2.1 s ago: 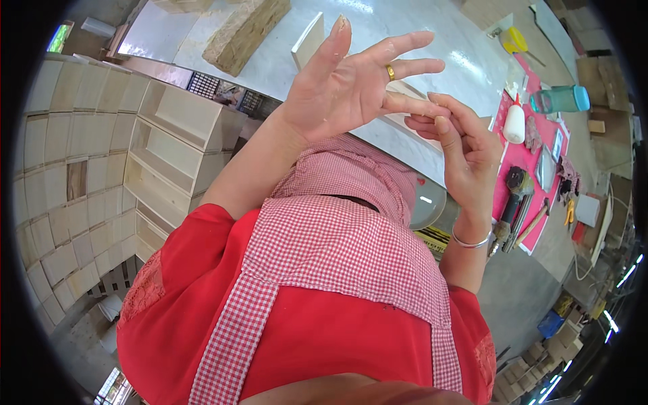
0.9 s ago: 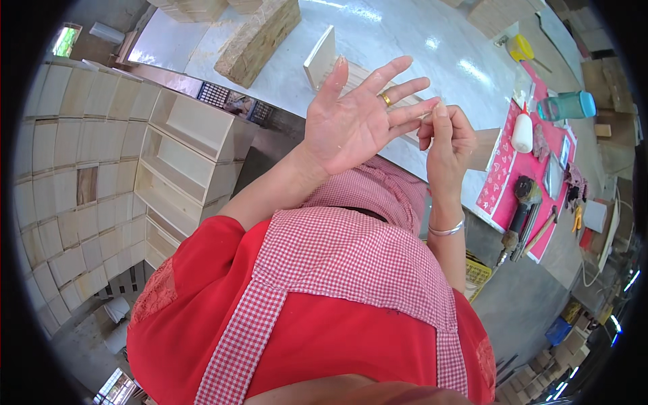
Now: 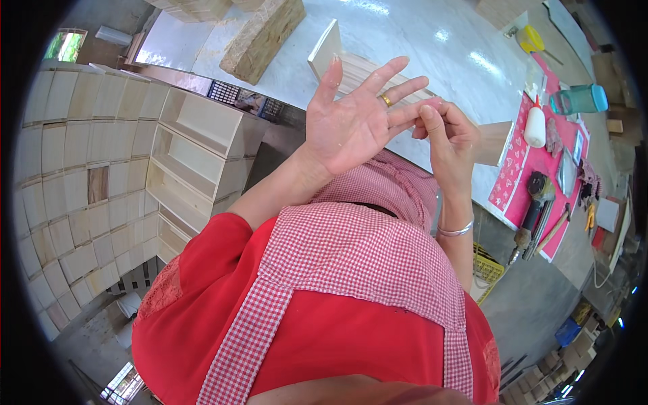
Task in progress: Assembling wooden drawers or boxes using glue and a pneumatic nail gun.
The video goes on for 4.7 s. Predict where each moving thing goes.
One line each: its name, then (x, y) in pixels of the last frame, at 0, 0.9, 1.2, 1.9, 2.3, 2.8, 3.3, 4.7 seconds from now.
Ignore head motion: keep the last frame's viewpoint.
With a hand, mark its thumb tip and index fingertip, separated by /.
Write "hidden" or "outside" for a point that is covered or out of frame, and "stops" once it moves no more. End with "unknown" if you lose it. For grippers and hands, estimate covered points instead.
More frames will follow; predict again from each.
long pale wooden side board: hidden outside outside outside outside outside (397, 114) (421, 99)
left hand: (329, 54)/(408, 63) (385, 120)/(405, 83) outside outside outside (178, 12)/outside (295, 76)/(338, 104) (420, 145)/(457, 83)
right hand: (425, 108)/(418, 113) (428, 122)/(426, 138) (412, 121)/(414, 134) (327, 126)/(341, 134) (312, 141)/(325, 144) (309, 142)/(320, 145) (521, 104)/(522, 89) (491, 168)/(497, 157)

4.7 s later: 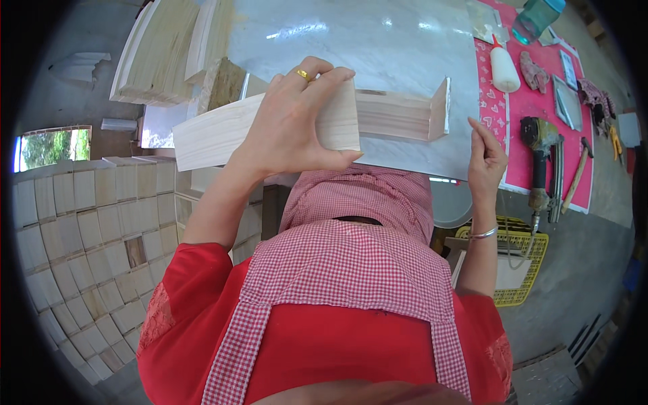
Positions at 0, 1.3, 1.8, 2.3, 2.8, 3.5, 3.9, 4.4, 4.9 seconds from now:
long pale wooden side board: (265, 126) (326, 96) (329, 93) (332, 91) (339, 95) (343, 95) (343, 91) (343, 90) (342, 100)
right hand: (468, 136)/(470, 122) (397, 144)/(417, 84) (397, 145)/(416, 85) (397, 146)/(416, 85) (395, 148)/(423, 75) (395, 199)/(421, 124) (467, 132)/(476, 104) (524, 60)/(537, 70) (407, 155)/(417, 127)

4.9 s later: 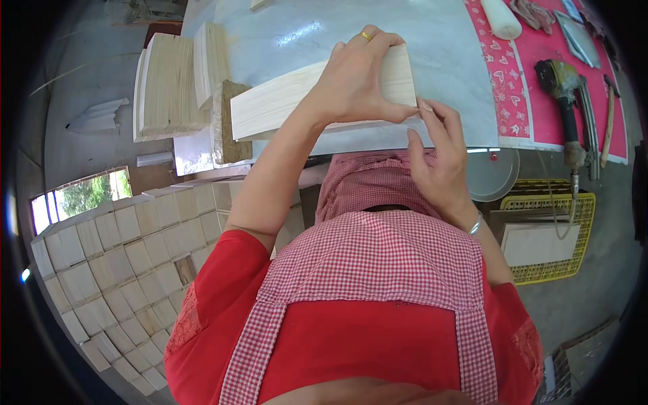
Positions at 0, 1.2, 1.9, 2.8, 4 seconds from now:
long pale wooden side board: (320, 95) (310, 93) (318, 77) (328, 74) (320, 78)
pneumatic nail gun: (560, 87) (560, 87) (567, 82) (489, 75) (457, 2)
left hand: (403, 105)/(397, 43) (413, 103)/(404, 42) (425, 98)/(416, 36) (432, 97)/(414, 48) (428, 98)/(407, 48)
right hand: (416, 133)/(417, 101) (516, 101)/(522, 121) (567, 105)/(580, 95) (508, 123)/(513, 76) (483, 41)/(481, 8)

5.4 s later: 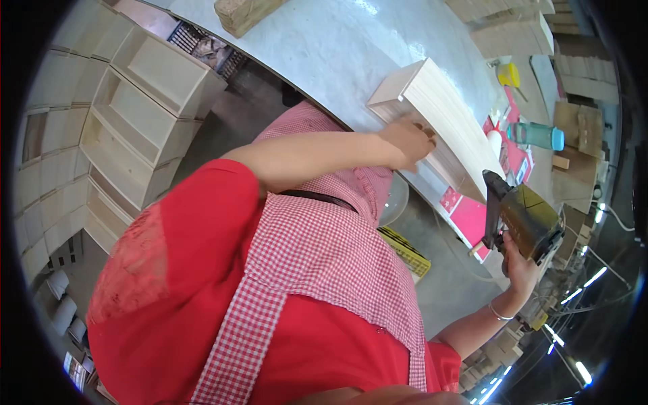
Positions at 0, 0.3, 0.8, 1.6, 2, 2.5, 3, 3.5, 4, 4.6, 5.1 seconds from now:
long pale wooden side board: (458, 124) (453, 123) (455, 120) (449, 123) (455, 132) (452, 132) stops
U-shaped wooden drawer frame: (433, 152) (421, 144) (420, 140) (424, 144) (420, 145) (414, 144) (413, 144) (413, 145) (412, 144) (411, 143) (414, 148)
pneumatic nail gun: (524, 219) (531, 202) (529, 136) (533, 150) (528, 223) (527, 222) (528, 223) (534, 221) (535, 124) (521, 107) (522, 102)
left hand: (416, 166)/(426, 145) (389, 121)/(402, 73) (402, 119)/(437, 64) (390, 119)/(427, 73) (392, 121)/(426, 75) (397, 123)/(430, 74) (398, 123)/(429, 76) (398, 125)/(431, 77) stops
right hand: (504, 237)/(519, 225) (513, 221)/(529, 209) (514, 155)/(526, 144) (518, 171)/(525, 164) (515, 229)/(518, 233) (515, 229)/(517, 234) (514, 231)/(517, 236) (520, 228)/(522, 232) (514, 151)/(523, 154) (501, 136)/(516, 114) (502, 132)/(513, 133)

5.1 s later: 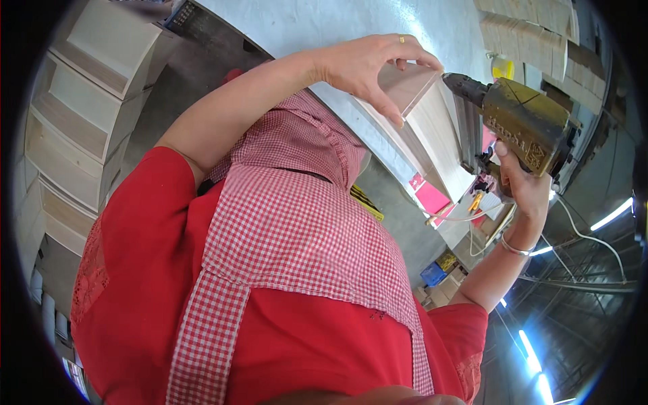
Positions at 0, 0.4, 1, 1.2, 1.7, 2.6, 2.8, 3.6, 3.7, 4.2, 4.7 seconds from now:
long pale wooden side board: (441, 137) (450, 131) (449, 96) (448, 91) (436, 75) (410, 60) (410, 89) (381, 93) stops
U-shaped wooden drawer frame: (401, 144) (411, 149) (411, 150) (412, 149) (370, 113) (372, 102) (459, 80) (437, 57) stops
pneumatic nail gun: (522, 127) (503, 150) (497, 154) (496, 154) (491, 207) (454, 179) stops
white glue bottle with red nozzle: (470, 133) (470, 133) (470, 133) (470, 133) (470, 133) (470, 133) (470, 133) (463, 121) (464, 121) (474, 134) (423, 97)
left hand: (386, 122)/(437, 66) (395, 90)/(421, 55) (391, 85)/(419, 57) (394, 85)/(420, 58) (368, 26)/(348, 15) outside/(300, 5) outside outside outside outside/(246, 12) (246, 30)/(248, 24)
right hand: (493, 149)/(501, 146) (473, 178)/(489, 156) (466, 182)/(482, 160) (469, 175)/(480, 155) (476, 207)/(484, 204) (422, 167)/(421, 151) (449, 185)/(445, 157) (453, 115)/(466, 124) (456, 118)/(466, 127) (472, 143)/(483, 138) (412, 100)/(446, 88)

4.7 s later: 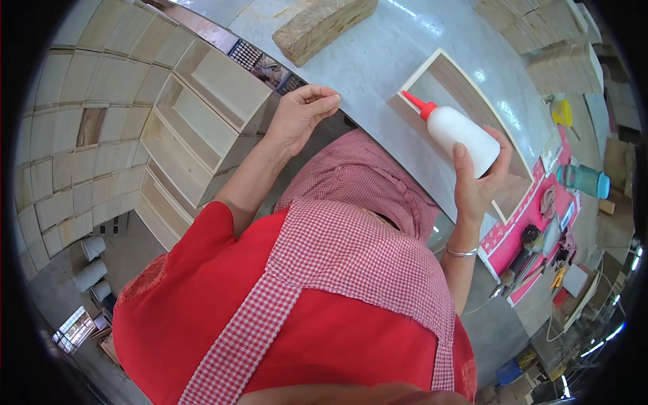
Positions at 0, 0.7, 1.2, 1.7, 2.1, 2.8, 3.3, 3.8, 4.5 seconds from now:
white glue bottle with red nozzle: (462, 139) (481, 105) (501, 109) (528, 156) (539, 190) (544, 225) (530, 253) (502, 193) (466, 128)
left hand: (332, 98)/(334, 94) (319, 86)/(330, 90) (312, 86)/(312, 102) (322, 82)/(319, 105) (329, 84)/(324, 109) (337, 89)/(332, 115) (338, 92)/(334, 117) (332, 95)/(333, 117) (301, 88)/(297, 120)
right hand: (455, 144)/(486, 130) (478, 102)/(502, 102) (501, 103)/(519, 109) (530, 150)/(541, 159) (544, 188)/(550, 194) (548, 223)/(552, 229) (537, 251)/(543, 254) (511, 197)/(521, 191) (473, 120)/(486, 122)

